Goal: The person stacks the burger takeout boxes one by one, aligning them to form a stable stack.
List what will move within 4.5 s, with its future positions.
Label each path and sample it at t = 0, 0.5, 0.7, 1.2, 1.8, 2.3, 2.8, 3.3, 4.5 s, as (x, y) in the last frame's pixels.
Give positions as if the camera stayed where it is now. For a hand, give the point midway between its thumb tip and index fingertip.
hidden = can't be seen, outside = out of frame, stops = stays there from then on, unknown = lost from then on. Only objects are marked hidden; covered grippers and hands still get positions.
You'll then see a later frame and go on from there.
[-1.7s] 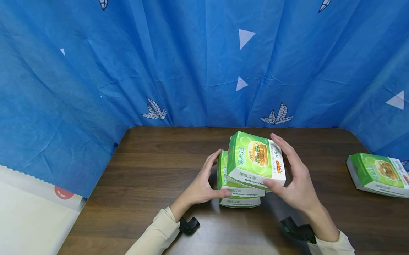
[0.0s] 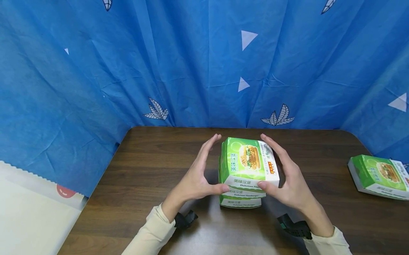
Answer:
right hand: (263, 162) (264, 163) (264, 162) (289, 150) (322, 141) (358, 133) (383, 135) (398, 143) outside

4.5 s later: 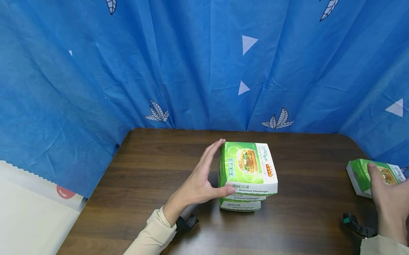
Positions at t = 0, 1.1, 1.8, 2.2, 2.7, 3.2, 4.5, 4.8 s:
green and white burger box: (378, 179) (377, 179) (376, 176) (375, 169) (373, 162) (366, 153) (336, 142) (328, 142)
right hand: (407, 168) (395, 178) (393, 179) (393, 172) (393, 163) (387, 155) (359, 140) (350, 139)

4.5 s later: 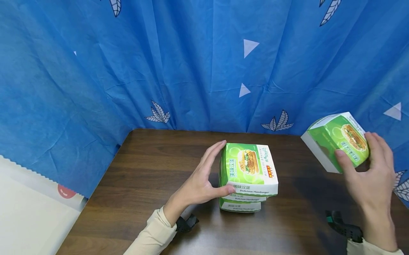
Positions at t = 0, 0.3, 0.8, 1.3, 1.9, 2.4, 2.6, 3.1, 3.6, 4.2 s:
green and white burger box: (336, 142) (328, 142) (315, 142) (308, 144) (290, 143) (270, 147) (264, 149) (258, 152) stops
right hand: (358, 142) (349, 141) (336, 142) (329, 144) (305, 143) (279, 148) (273, 150) (268, 150) (269, 150) (275, 151)

